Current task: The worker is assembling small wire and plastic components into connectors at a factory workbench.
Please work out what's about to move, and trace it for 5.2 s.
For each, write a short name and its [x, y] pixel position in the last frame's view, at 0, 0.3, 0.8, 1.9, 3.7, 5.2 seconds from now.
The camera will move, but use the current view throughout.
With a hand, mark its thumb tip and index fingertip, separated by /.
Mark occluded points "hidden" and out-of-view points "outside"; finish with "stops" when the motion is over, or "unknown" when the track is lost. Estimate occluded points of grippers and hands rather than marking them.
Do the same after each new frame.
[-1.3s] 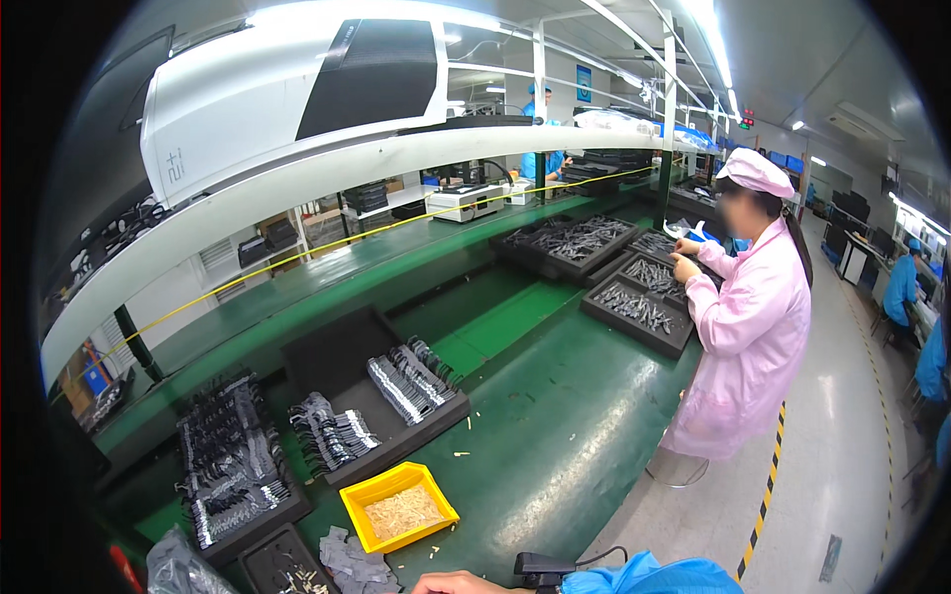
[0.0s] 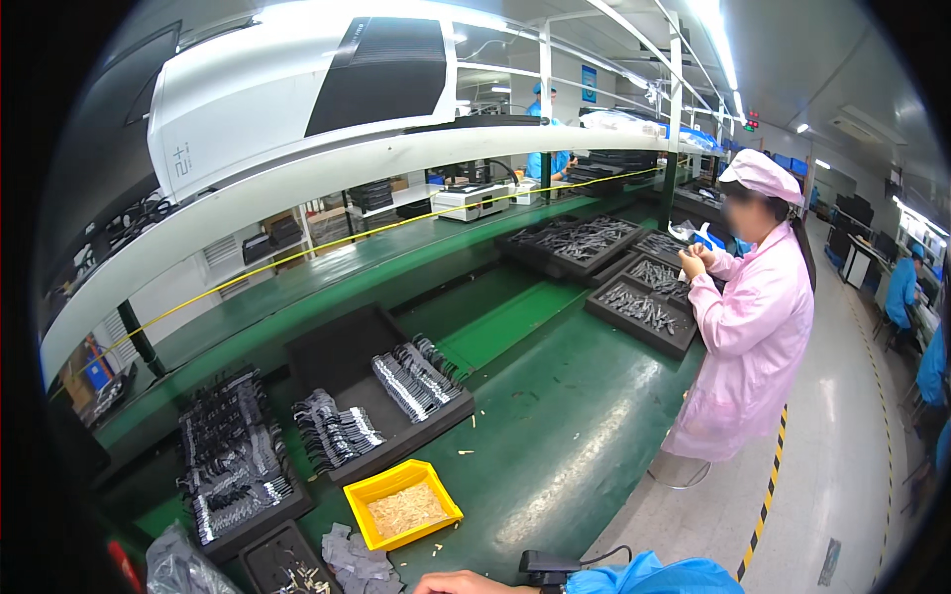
wire assembly with gray fabric sleeve: hidden hidden outside outside outside [456, 439]
right hand: outside outside outside outside outside [470, 439]/[473, 434]

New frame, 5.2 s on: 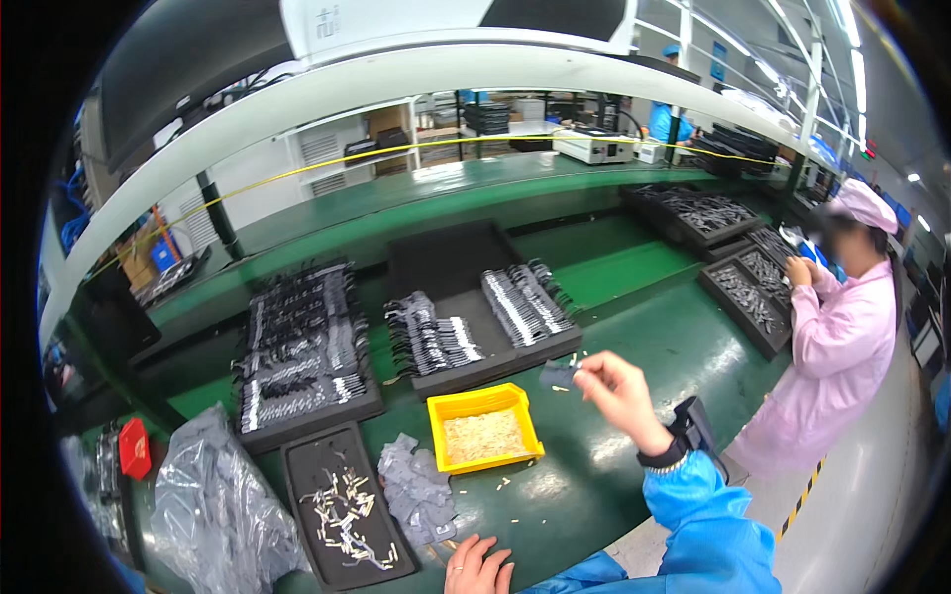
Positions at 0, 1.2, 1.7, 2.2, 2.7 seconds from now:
wire assembly with gray fabric sleeve: [559, 374] [466, 332] hidden hidden hidden
left hand: [506, 567]/[502, 553] [514, 569]/[509, 558] [398, 588]/[400, 581] [354, 541]/[352, 533] [302, 522]/[310, 520]
right hand: [574, 378]/[577, 373] [465, 316]/[459, 315] [506, 377]/[513, 372] [478, 584]/[478, 580] [479, 570]/[478, 564]

